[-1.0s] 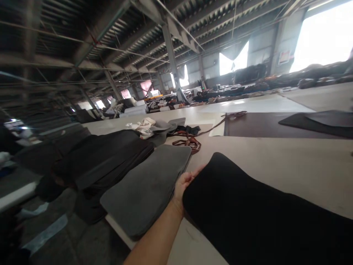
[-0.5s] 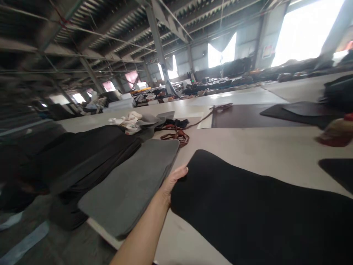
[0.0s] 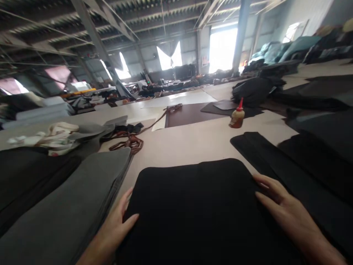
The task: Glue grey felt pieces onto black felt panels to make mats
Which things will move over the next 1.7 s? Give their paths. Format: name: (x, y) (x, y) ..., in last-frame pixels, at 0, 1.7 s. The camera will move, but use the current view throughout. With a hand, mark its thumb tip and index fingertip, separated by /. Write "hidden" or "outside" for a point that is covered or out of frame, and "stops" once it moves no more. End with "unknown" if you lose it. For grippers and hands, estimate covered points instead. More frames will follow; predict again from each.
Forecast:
black felt panel: (192, 217) (192, 206)

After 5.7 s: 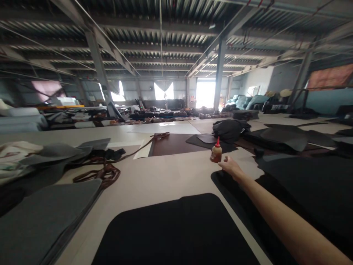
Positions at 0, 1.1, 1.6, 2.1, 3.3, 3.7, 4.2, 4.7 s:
glue bottle with red nozzle: (216, 152) (210, 150) (191, 227) hidden outside outside (122, 259) (133, 211)
right hand: (218, 159)/(221, 157) (207, 154)/(209, 151) (195, 232)/(192, 204) unknown

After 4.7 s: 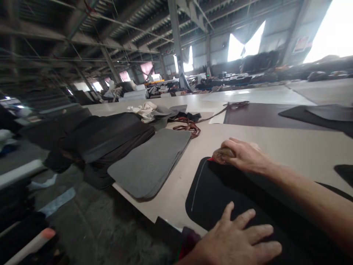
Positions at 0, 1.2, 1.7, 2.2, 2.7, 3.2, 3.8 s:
glue bottle with red nozzle: (223, 156) outside outside outside hidden outside (299, 244)
left hand: outside/(280, 249) (259, 242)/(242, 194) (243, 211)/(234, 175) (243, 209)/(234, 175) (243, 208)/(235, 174) (234, 190)/(234, 176) (225, 177)/(234, 175)
right hand: (223, 155)/(223, 151) outside outside unknown

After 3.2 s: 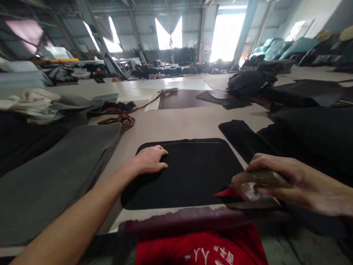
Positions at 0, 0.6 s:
glue bottle with red nozzle: (255, 185) (194, 181)
left hand: (167, 166)/(167, 154) (159, 158)/(167, 153)
right hand: (255, 189)/(249, 179) (193, 186)/(189, 175)

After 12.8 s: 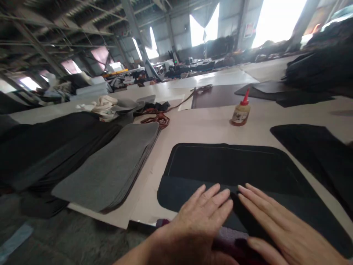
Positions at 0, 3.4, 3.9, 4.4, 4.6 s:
glue bottle with red nozzle: (241, 112) hidden hidden (192, 178) (172, 186)
left hand: outside/(230, 202) (172, 214)/(170, 186) (172, 212)/(160, 176) (168, 207)/(162, 178) (168, 207)/(161, 177)

